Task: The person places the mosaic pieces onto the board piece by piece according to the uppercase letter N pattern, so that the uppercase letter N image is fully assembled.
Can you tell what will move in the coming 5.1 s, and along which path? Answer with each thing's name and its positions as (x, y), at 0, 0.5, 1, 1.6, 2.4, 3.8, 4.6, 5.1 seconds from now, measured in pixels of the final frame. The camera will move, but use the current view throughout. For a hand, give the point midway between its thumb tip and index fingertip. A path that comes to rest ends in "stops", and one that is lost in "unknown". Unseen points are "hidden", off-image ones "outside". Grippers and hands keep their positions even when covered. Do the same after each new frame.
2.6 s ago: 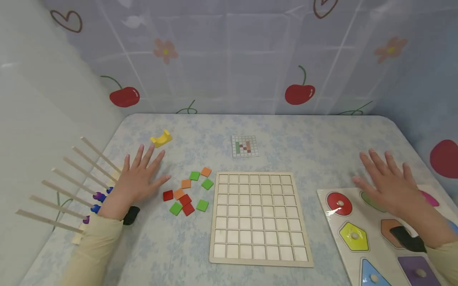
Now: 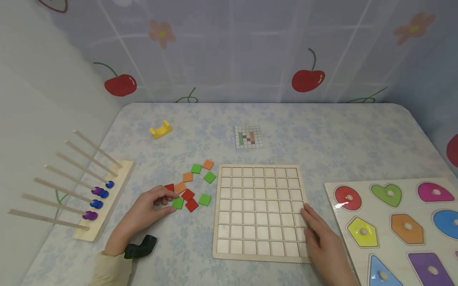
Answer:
green square tile: (177, 203) (177, 203) (178, 203) (190, 197) (237, 202) stops
left hand: (179, 204) (179, 204) (179, 204) (192, 200) (239, 204) (230, 194) (213, 180) (213, 180)
right hand: (304, 218) (288, 228) (288, 231) stops

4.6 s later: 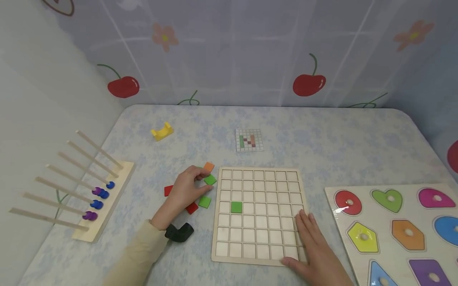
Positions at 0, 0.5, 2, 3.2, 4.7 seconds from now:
green square tile: (210, 180) (210, 181) (235, 219) stops
left hand: (213, 182) (213, 182) (239, 220) (200, 168) (205, 170)

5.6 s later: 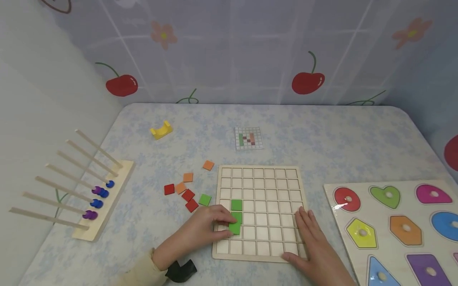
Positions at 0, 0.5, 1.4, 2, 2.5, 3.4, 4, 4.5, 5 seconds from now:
green square tile: (205, 200) (205, 200) (205, 200) (206, 199) (230, 190) (237, 194) stops
left hand: (237, 229) (239, 234) (210, 199) (211, 200) (234, 193) (240, 194) (211, 163) (212, 166) (211, 168)

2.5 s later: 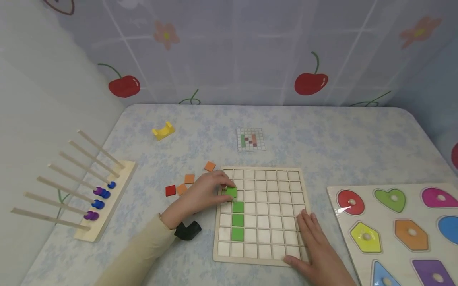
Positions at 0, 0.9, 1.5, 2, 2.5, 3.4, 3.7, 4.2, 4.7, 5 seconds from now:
orange square tile: (210, 166) (210, 166) (210, 166) (210, 166) (210, 168) (239, 165) (270, 186) (273, 195) stops
left hand: (236, 195) (242, 196) (213, 164) (213, 168) (212, 169) (241, 168) (271, 187) (277, 195) stops

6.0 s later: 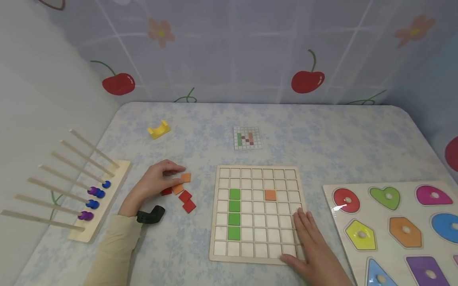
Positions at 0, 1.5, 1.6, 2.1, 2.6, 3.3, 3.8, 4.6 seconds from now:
orange square tile: (186, 177) (264, 193) (270, 199) (272, 208) stops
left hand: (186, 175) (262, 189) (270, 195) (273, 205) (272, 203) (196, 183) (178, 188) (181, 190)

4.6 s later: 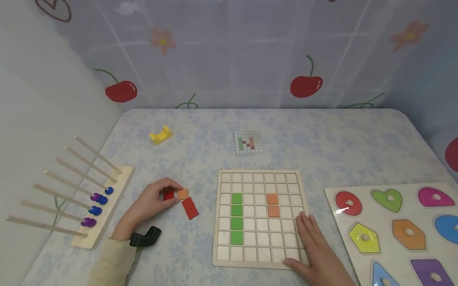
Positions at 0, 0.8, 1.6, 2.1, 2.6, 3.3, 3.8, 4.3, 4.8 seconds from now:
orange square tile: (182, 194) (183, 195) (216, 181) (269, 211) (274, 221) stops
left hand: (183, 195) (182, 194) (217, 178) (269, 208) (273, 217) (273, 222) (272, 222) (184, 191) (169, 197)

